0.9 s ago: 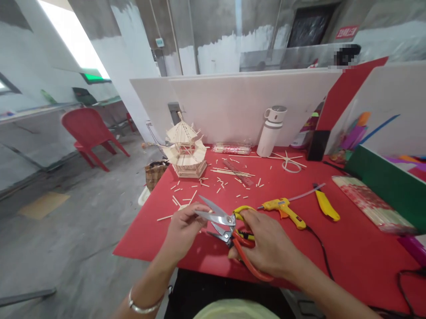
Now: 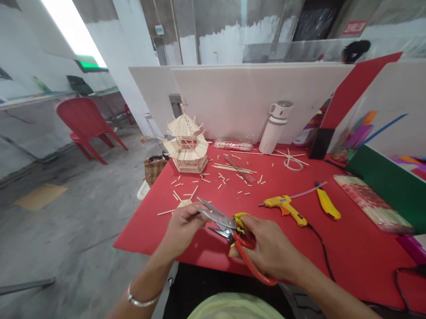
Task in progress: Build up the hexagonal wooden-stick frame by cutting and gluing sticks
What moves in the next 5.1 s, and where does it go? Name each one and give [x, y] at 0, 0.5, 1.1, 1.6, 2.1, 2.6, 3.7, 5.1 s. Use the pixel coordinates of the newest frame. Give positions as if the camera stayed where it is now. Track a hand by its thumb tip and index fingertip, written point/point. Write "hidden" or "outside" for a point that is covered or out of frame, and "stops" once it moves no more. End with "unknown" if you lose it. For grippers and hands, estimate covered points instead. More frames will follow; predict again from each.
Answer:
scissors with red and yellow handles: [236, 231] [234, 230] [233, 231] [232, 231] [249, 179] [269, 171] stops
left hand: [211, 214]/[210, 218] [209, 215]/[208, 221] [208, 216]/[208, 224] [207, 215]/[208, 223] [203, 206]/[207, 207] [194, 204]/[193, 203] [193, 201]/[193, 203] [194, 205]/[198, 208]
right hand: [232, 249]/[242, 236] [228, 243]/[239, 236] [231, 247]/[240, 237] [229, 247]/[241, 241] [248, 187]/[257, 190] [267, 173]/[276, 174] [230, 190]/[232, 191] [193, 217]/[194, 219]

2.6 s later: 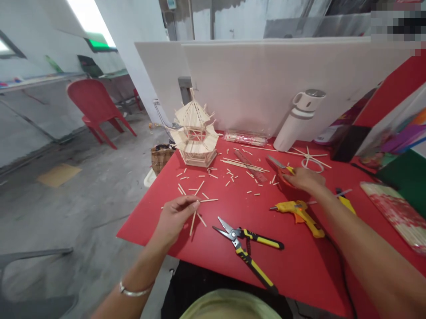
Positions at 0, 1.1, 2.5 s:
right hand: [282, 173]/[292, 175] [240, 190]/[242, 191] [197, 214]/[198, 216]

